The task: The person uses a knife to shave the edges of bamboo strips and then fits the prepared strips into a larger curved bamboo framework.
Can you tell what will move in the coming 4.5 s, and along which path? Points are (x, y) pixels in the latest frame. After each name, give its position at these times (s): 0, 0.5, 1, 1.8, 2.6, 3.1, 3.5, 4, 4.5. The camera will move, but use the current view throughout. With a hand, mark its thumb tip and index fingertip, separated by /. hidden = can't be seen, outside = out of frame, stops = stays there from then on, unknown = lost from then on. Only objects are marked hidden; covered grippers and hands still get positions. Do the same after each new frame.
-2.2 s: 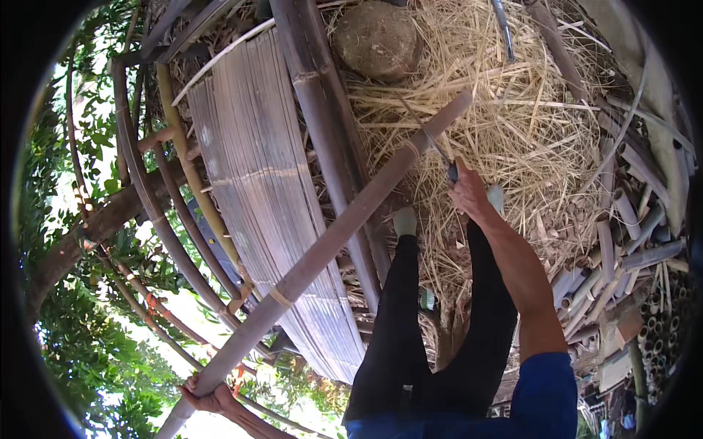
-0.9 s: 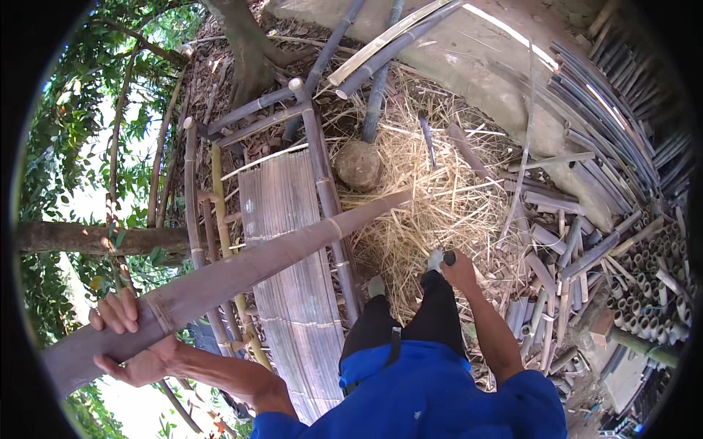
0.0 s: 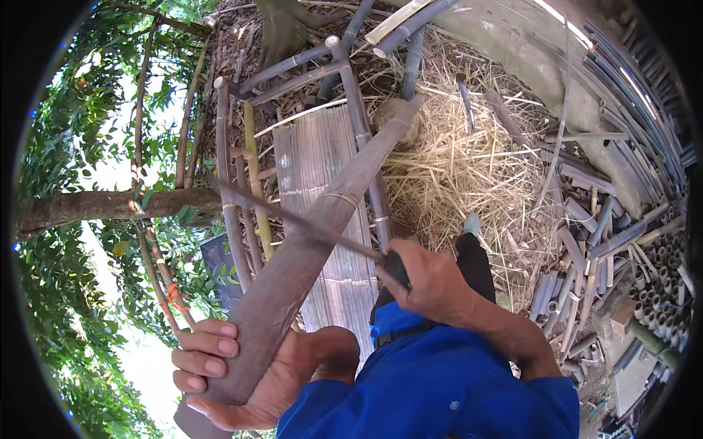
long knife with black handle: (330, 237) (374, 230) (381, 186) (388, 216) (364, 201) (402, 153) (364, 159) (408, 153) (465, 162)
long bamboo slat: (330, 219) (322, 212) (346, 202) (360, 202) (376, 200) (264, 212) (173, 300) (253, 247) (298, 196)
left hand: (199, 414)/(199, 381) (206, 407)/(208, 383) (252, 425)/(228, 396) (297, 430)/(255, 406) (323, 433)/(282, 414) (171, 430)/(115, 324) (161, 368)/(98, 309) (198, 339)/(134, 310) (154, 359)/(158, 286)
right hand: (386, 266)/(400, 241) (396, 258)/(405, 239) (405, 245)/(413, 226) (409, 239)/(418, 220) (412, 234)/(422, 214) (428, 213)/(441, 190) (409, 204)/(419, 179) (423, 188)/(432, 168) (490, 203)/(503, 195)

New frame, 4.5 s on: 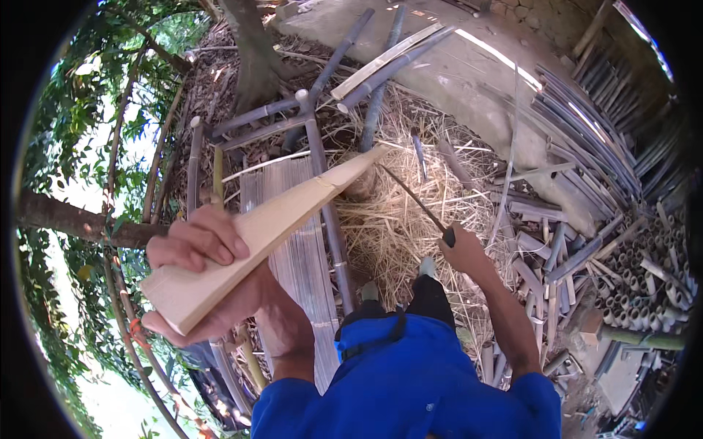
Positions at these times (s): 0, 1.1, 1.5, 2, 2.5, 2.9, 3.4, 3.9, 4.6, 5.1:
long knife with black handle: (420, 204) (500, 206) (525, 180) (558, 114) (518, 96) (516, 98) (512, 98) (523, 108) (540, 133) (587, 145)
long bamboo slat: (302, 201) (476, 42) (527, 76) (522, 95) (485, 92) (483, 95) (489, 96) (517, 73) (530, 108) (607, 111)
left hand: (156, 332)/(180, 259) outside (531, 65)/(521, 56) (521, 102)/(529, 81) (491, 101)/(500, 83) (489, 101)/(497, 85) (497, 107)/(505, 88) (538, 8)/(540, 0) (579, 90)/(576, 72) (630, 133)/(621, 120)
right hand: (443, 238)/(455, 230) (487, 240)/(495, 241) (508, 223)/(512, 219) (538, 196)/(559, 174) (512, 187)/(534, 152) (510, 188)/(531, 155) (507, 188)/(524, 166) (507, 179)/(521, 170) (524, 164)/(524, 158) (583, 190)/(594, 185)

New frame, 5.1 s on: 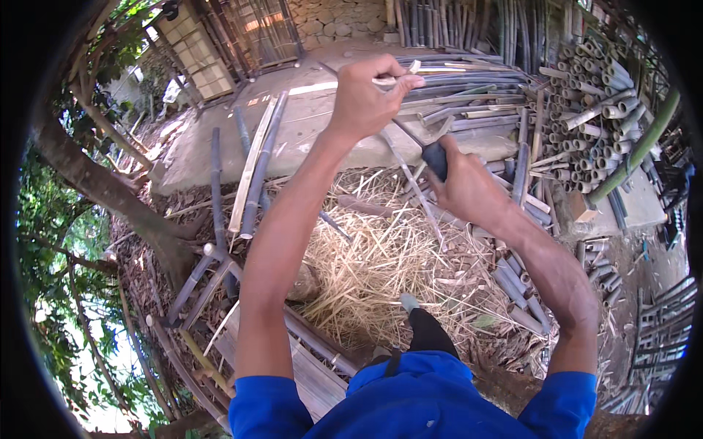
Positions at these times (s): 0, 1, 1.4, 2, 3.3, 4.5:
long knife with black handle: (404, 130) (281, 179) (289, 251) (296, 237) (324, 245) (358, 299)
long bamboo slat: (384, 90) (280, 202) (251, 240) (270, 245) (293, 249) (280, 276)
thin pale bamboo strip: hidden hidden hidden (255, 187) (304, 221) (303, 249)
right hand: (430, 171)/(441, 152) (315, 237)/(321, 209) (325, 300)/(327, 271) (326, 274)/(330, 244) (357, 266)/(355, 241) (379, 313)/(375, 304)

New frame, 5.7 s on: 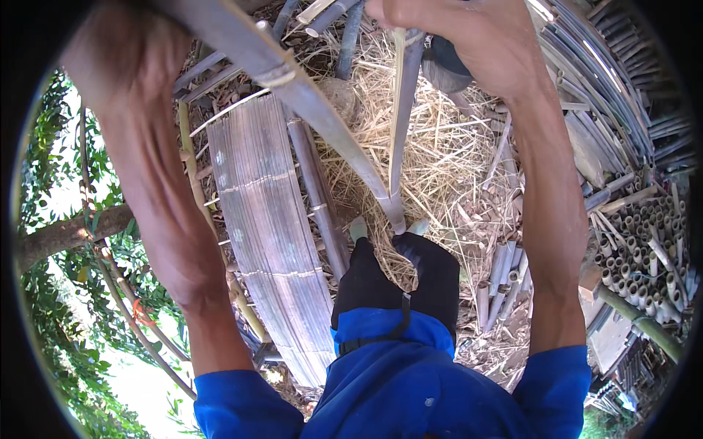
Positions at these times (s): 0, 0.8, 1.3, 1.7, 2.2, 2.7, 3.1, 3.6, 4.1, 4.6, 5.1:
long knife with black handle: (442, 49) (645, 78) (636, 159) (615, 162) (640, 92) hidden hidden hidden hidden (564, 101) (546, 90)
long bamboo slat: hidden (160, 191) (131, 72) hidden hidden hidden hidden hidden hidden (560, 18) (554, 32)
thin pale bamboo strip: (404, 93) (462, 102) (411, 80) stops
right hand: outside (612, 89)/(613, 95) (597, 183)/(597, 185) (573, 197)/(574, 200) (556, 232)/(595, 178) outside/(653, 366) outside/(575, 427) (391, 412)/(543, 369) (603, 319)/(658, 248) (491, 208)/(515, 155) (504, 195)/(505, 153)

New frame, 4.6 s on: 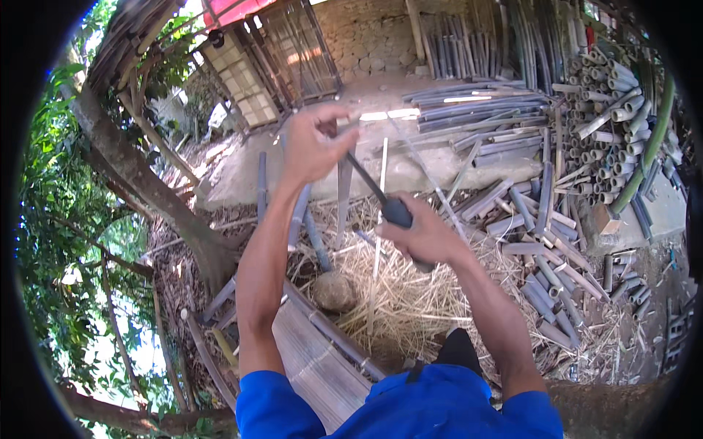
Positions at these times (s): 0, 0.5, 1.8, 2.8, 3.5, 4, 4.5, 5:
long knife with black handle: (371, 183) (374, 184) (266, 168) (342, 229) (359, 258) (398, 297) (388, 286) (407, 297)
long bamboo slat: (345, 170) (343, 177) (293, 180) (324, 223) (333, 258) (346, 263) (356, 267) (363, 274)
narrow gray bamboo strip: hidden hidden hidden (309, 190) (325, 235) (344, 249) (359, 260) (368, 266)
left hand: (363, 140)/(360, 123) (378, 123)/(369, 119) (142, 25)/(160, 27) (272, 125)/(271, 138) (247, 142)/(244, 157) unknown
right hand: (379, 228)/(383, 211) (388, 224)/(389, 215) (302, 210)/(315, 192) (362, 243)/(374, 242) (384, 269)/(381, 255) (403, 299)/(406, 295) (404, 298)/(407, 295) (422, 309)/(425, 308)

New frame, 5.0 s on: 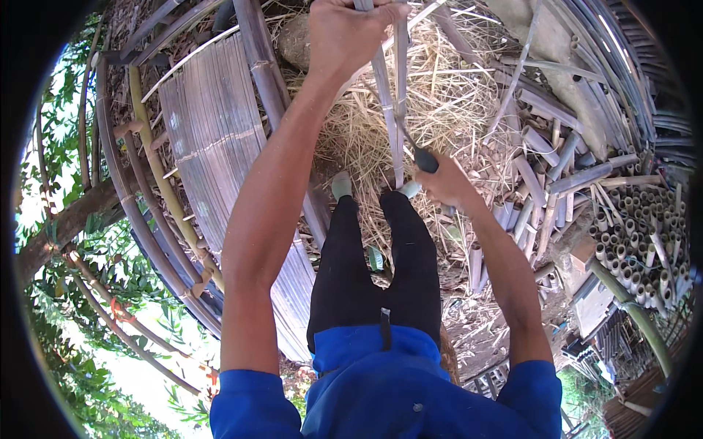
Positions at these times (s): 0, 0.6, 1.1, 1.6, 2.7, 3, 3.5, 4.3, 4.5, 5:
long knife with black handle: (409, 137) (397, 106) (391, 179) (399, 168) (495, 51) (543, 79) (468, 78) (426, 140) (440, 136) (483, 147)
long bamboo slat: (380, 71) (387, 75) (395, 55) (415, 65) (376, 70) (268, 135) (310, 49) hidden (122, 43) (98, 235)
narrow gray bamboo strip: (401, 66) (411, 67) (435, 60) (451, 67) (468, 65) (508, 98) (443, 59) hidden outside (80, 184)
left hand: (404, 2)/(396, 9) outside outside outside (311, 3)/(362, 32) (167, 117)/(215, 118) (379, 61)/(368, 32) unknown
right hand: (417, 177)/(419, 171) (401, 168)/(408, 159) (372, 183)/(379, 184) (402, 193)/(412, 187) (455, 62)/(453, 69) (522, 77)/(513, 87) (428, 93)/(438, 91) (447, 201)/(456, 188) (451, 178)/(458, 167) (501, 178)/(508, 172)

